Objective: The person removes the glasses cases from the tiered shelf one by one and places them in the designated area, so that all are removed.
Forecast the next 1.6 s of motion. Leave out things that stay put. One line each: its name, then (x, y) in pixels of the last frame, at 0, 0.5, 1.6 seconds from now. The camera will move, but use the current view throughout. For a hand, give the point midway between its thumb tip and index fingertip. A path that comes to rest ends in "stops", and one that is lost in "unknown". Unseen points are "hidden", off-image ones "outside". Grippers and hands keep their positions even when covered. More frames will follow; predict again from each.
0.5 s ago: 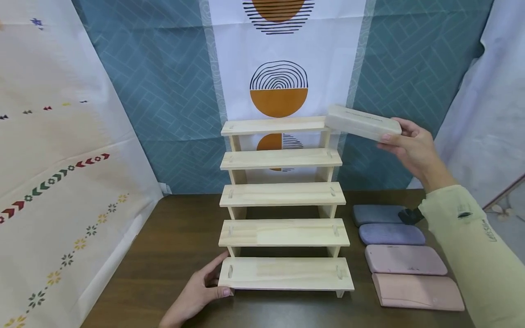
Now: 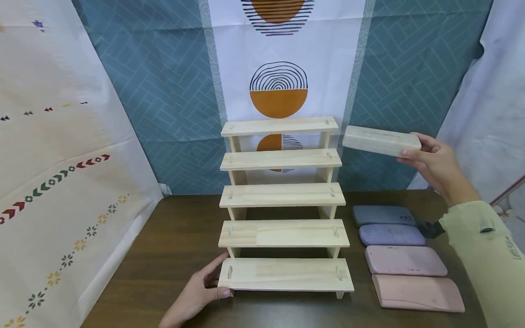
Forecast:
light grey glasses case: (381, 141) (381, 177) (377, 196)
right hand: (402, 143) (399, 175) (394, 190)

